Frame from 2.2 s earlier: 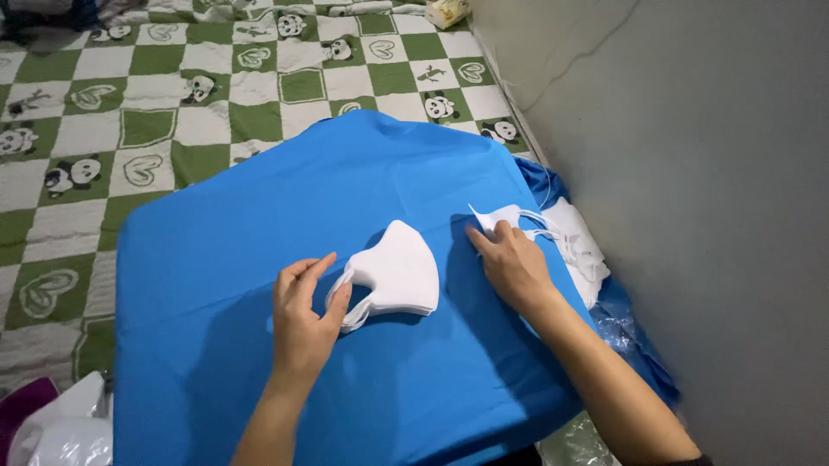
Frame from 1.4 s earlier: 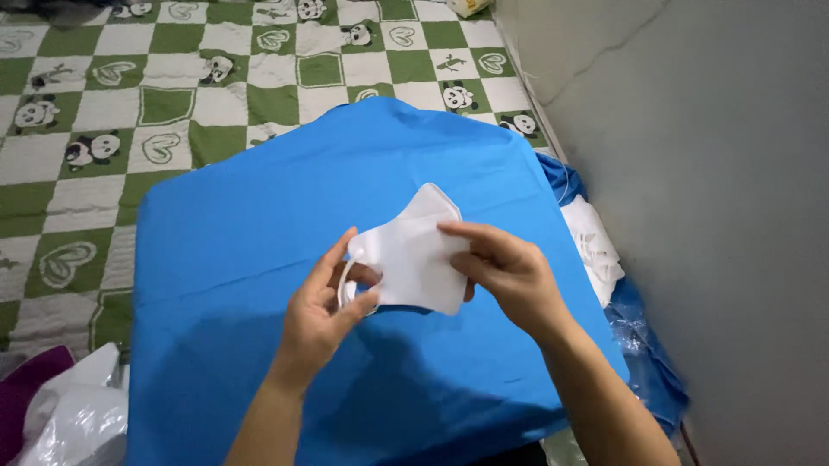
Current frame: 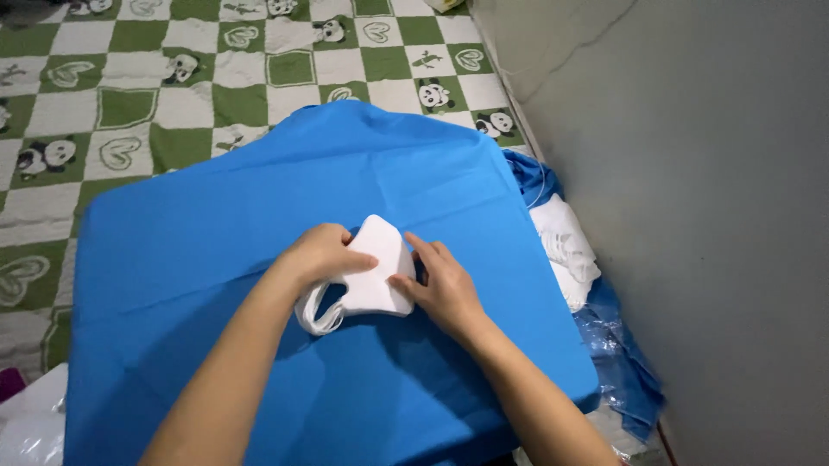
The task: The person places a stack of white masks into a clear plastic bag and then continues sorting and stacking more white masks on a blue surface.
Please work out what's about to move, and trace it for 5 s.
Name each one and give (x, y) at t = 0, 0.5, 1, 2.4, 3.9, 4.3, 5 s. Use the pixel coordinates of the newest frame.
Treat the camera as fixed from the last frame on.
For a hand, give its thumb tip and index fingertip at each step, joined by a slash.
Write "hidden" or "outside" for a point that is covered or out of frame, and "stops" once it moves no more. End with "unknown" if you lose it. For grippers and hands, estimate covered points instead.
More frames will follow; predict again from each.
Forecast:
small stack of white masks: (376, 269) (388, 343) (382, 337) (378, 345) (407, 334) stops
clear plastic bag: (601, 339) (601, 339) (601, 339) (601, 339) (602, 346) (638, 359) (365, 313)
left hand: (376, 267)/(354, 261) (373, 363)/(377, 315) (383, 367)/(364, 321) (380, 362)/(366, 327) (290, 377)/(290, 359) (292, 382)/(293, 360) (323, 330)/(267, 253)
right hand: (394, 279)/(410, 235) (411, 362)/(411, 303) (407, 365)/(422, 300) (418, 368)/(426, 295) (606, 370)/(641, 366) (681, 371)/(677, 359) (443, 275)/(429, 252)

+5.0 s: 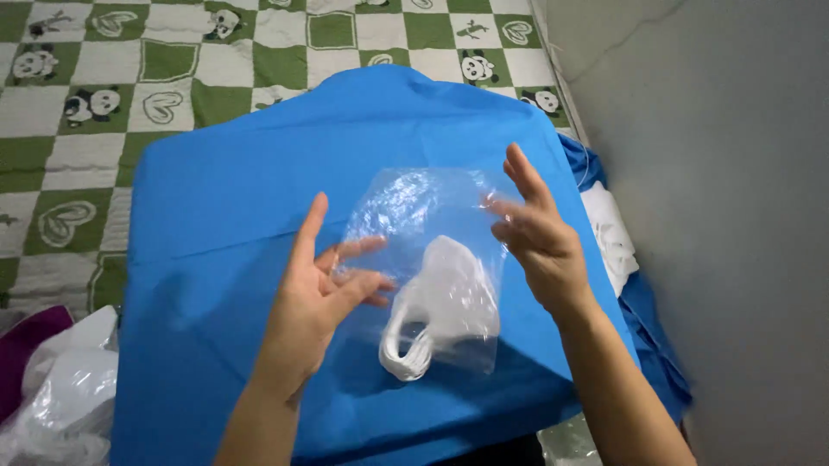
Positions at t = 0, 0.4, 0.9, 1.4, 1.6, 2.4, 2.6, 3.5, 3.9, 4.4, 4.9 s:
small stack of white masks: (447, 298) (433, 292) (432, 287) (437, 291) (435, 295) (393, 287) (391, 284) (391, 269) (391, 269) (377, 264) (380, 255)
clear plastic bag: (421, 259) (325, 216) (331, 202) (347, 198) (359, 197) (367, 190) (368, 185) (379, 182) (379, 179) (368, 190) (364, 194)
left hand: (374, 274)/(318, 196) (347, 264)/(292, 201) (346, 256)/(329, 196) (340, 234)/(349, 217) (351, 236)/(355, 216) (357, 236)/(361, 225) (366, 240)/(366, 228) (344, 235)/(281, 203) (375, 252)/(368, 225) (369, 246)/(358, 230) (357, 253)/(346, 227)
right hand: (497, 231)/(486, 206) (458, 287)/(481, 237) (454, 287)/(480, 236) (449, 288)/(468, 256) (450, 299)/(459, 272) (413, 282)/(396, 244) (408, 281)/(391, 247) (409, 254)/(426, 197) (408, 255)/(425, 195) (429, 271)/(383, 247) (421, 253)/(392, 231)

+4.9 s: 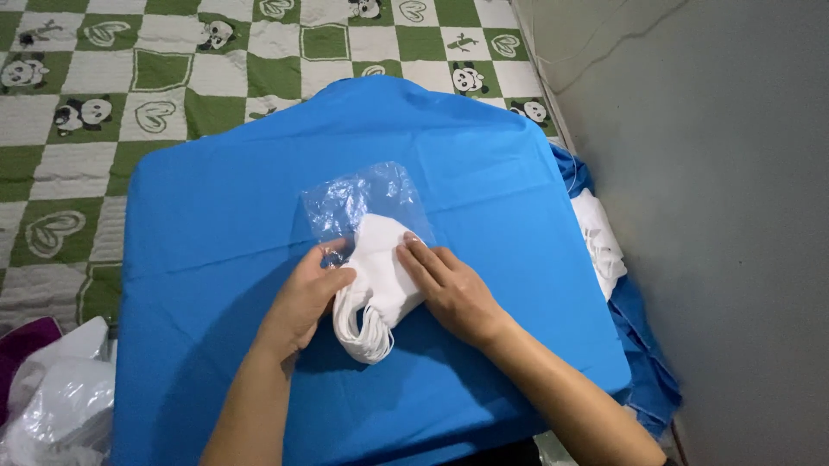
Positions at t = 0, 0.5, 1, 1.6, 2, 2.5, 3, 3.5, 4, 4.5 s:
small stack of white masks: (381, 274) (390, 265) (391, 259) (387, 247) (388, 221) (359, 205) (358, 220) (374, 221) (385, 223) (385, 223)
clear plastic bag: (367, 217) (369, 213) (372, 211) (376, 208) (368, 208) (355, 216) (356, 229) (370, 236) (378, 238) (379, 234)
left hand: (358, 272)/(346, 245) (356, 278)/(360, 247) (350, 248)/(355, 248) (370, 266)/(373, 249) (378, 282)/(380, 255) (379, 296)/(389, 264) (325, 243)/(310, 274) (350, 269)/(346, 224) (363, 258)/(368, 264) (386, 317)/(371, 271)
right hand: (421, 272)/(392, 251) (426, 261)/(389, 244) (438, 262)/(364, 252) (425, 249)/(365, 227) (398, 248)/(358, 211) (373, 238)/(333, 202) (403, 278)/(394, 248) (406, 319)/(403, 290) (435, 305)/(423, 270) (433, 299)/(431, 280)

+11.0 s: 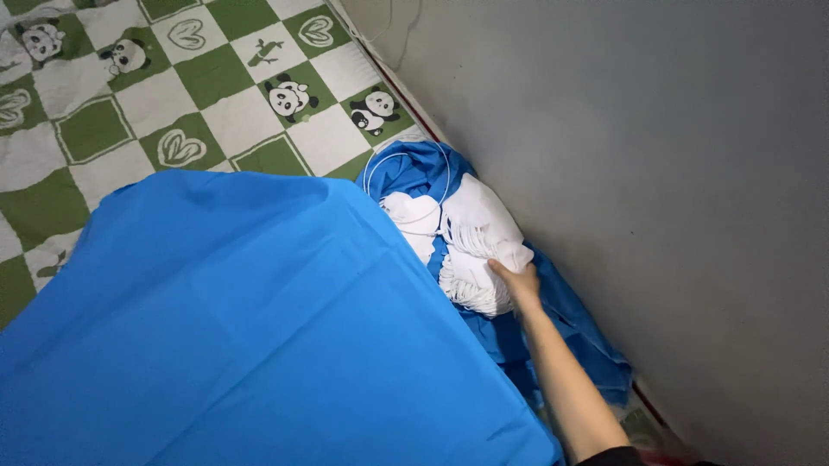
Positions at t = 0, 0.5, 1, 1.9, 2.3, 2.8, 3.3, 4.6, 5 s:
thick bundle of white masks: (484, 274) (487, 279) (515, 317) outside outside outside stops
right hand: (487, 259)/(522, 263) (490, 271)/(531, 259) (514, 301)/(563, 266) outside/(249, 326) (308, 445)/(278, 323) (333, 337)/(257, 309) (297, 427)/(284, 395) outside/(215, 458) outside/(210, 460)

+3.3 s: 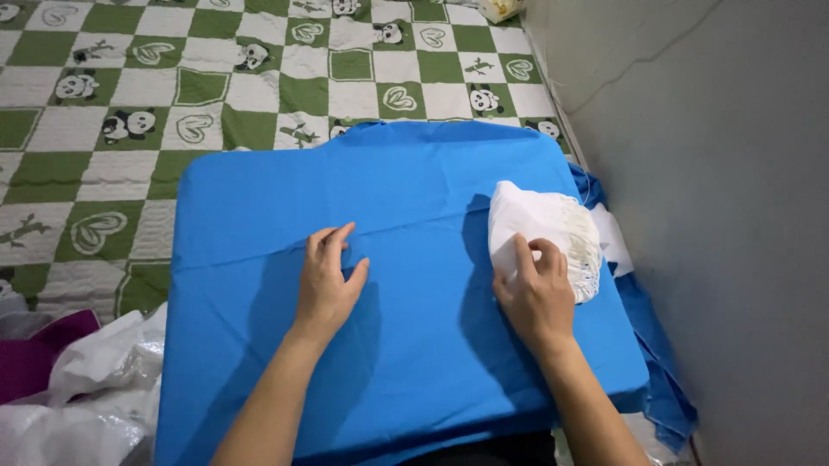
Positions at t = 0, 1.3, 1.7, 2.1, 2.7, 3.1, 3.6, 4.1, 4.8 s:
white face mask: hidden hidden hidden hidden hidden hidden (513, 254) (420, 271) (417, 274)
left hand: (364, 261)/(351, 226) (390, 291)/(377, 228) (377, 276)/(375, 238) (374, 278)/(376, 242) (376, 272)/(375, 245) (377, 271)/(374, 246) (387, 274)/(383, 236) (373, 277)/(372, 243) (368, 279)/(364, 258)
right hand: (496, 274)/(518, 237) (470, 277)/(474, 245) (456, 279)/(444, 258) (492, 265)/(504, 233) (501, 264)/(517, 225) (507, 263)/(517, 226) (537, 279)/(547, 235) (459, 279)/(453, 242) (482, 264)/(493, 228)

